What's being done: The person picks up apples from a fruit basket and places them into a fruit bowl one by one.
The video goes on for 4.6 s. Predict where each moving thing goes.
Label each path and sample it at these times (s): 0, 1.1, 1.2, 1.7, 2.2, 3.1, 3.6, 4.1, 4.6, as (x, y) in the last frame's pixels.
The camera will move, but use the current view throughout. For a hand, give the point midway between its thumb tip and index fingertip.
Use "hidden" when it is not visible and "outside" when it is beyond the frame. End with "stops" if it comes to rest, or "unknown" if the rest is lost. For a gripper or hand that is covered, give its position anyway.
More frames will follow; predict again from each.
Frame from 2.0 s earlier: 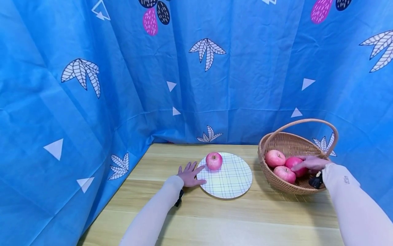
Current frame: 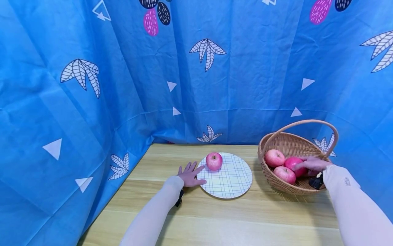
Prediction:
dark red apple: (295, 167) (295, 165) (295, 165) (296, 162) (295, 159) (296, 156) (298, 155) stops
right hand: (292, 167) (290, 166) (290, 165) (291, 162) (291, 158) (295, 153) (298, 152) stops

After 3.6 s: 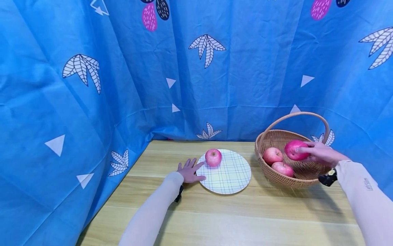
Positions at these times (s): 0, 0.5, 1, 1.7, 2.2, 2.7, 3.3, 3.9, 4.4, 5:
dark red apple: (297, 150) (298, 150) (299, 151) (295, 152) (289, 154) (282, 155) (273, 156) (263, 158) (255, 158) (246, 157)
right hand: (296, 148) (297, 148) (298, 150) (293, 150) (287, 152) (279, 154) (271, 154) (259, 156) (252, 157) (242, 156)

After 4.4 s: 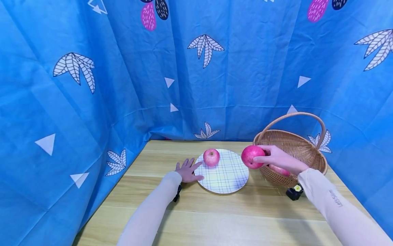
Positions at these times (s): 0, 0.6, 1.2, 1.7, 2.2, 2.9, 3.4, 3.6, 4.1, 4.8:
dark red apple: (253, 157) (244, 156) (238, 156) (235, 154) (233, 154) (232, 154) (230, 154) stops
right hand: (250, 156) (240, 155) (233, 155) (229, 153) (229, 151) (228, 152) (225, 154) (224, 154) (224, 155) (225, 152)

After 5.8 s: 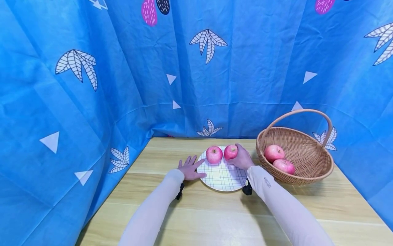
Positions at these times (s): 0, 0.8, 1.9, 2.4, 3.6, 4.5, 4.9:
right hand: (229, 152) (230, 152) (230, 150) (236, 150) (253, 148) (270, 146) (275, 145)

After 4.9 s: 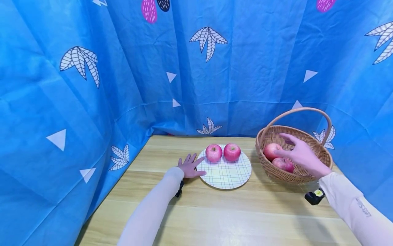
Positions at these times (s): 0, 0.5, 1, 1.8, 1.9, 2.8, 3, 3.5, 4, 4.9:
right hand: (275, 142) (278, 142) (281, 146) (282, 157) (282, 158) (281, 168) (283, 167) (283, 167) (286, 172) (282, 169)

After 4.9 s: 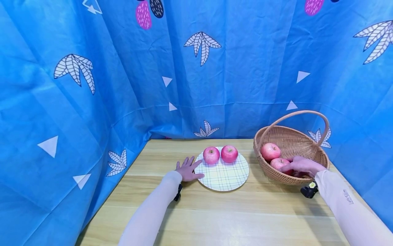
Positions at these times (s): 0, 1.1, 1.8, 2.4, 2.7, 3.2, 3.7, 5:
light pink apple: (281, 166) (282, 165) (282, 161) (282, 158) (283, 156) (283, 155) (284, 153) (277, 154)
right hand: (279, 169) (279, 165) (279, 159) (280, 155) (281, 154) (282, 152) (282, 150) (276, 151)

